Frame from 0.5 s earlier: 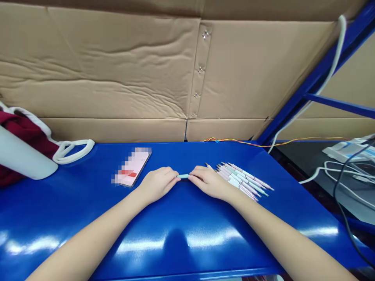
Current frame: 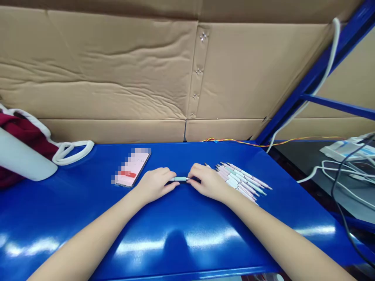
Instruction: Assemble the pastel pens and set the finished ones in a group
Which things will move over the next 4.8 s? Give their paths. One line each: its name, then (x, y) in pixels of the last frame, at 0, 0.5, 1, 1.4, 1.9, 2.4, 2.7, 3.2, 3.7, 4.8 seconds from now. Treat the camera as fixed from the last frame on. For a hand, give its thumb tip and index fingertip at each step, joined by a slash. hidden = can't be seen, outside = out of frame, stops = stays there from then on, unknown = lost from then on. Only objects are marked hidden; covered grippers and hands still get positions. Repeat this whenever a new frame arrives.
pastel green pen: (174, 180) (175, 179) (175, 180) (174, 179) (162, 171) (164, 175) (166, 176) (161, 177) (162, 177) (173, 173)
small metal pen tip: hidden hidden hidden (189, 178) (193, 172) (190, 176) (186, 180) (190, 180) (182, 185) (193, 188)
left hand: (177, 182)/(176, 177) (176, 181)/(176, 179) (177, 182)/(176, 179) (176, 180)/(175, 179) (167, 169)/(163, 170) (169, 174)/(167, 174) (177, 181)/(175, 174) (181, 185)/(178, 185) (164, 178)/(163, 175) (170, 176)/(171, 174)
right hand: (188, 180)/(188, 180) (188, 180)/(188, 181) (188, 178)/(187, 182) (190, 180)/(190, 179) (195, 174)/(194, 175) (191, 177)/(191, 177) (188, 181)/(187, 180) (191, 181)/(189, 182) (185, 183)/(181, 183) (193, 171)/(191, 175)

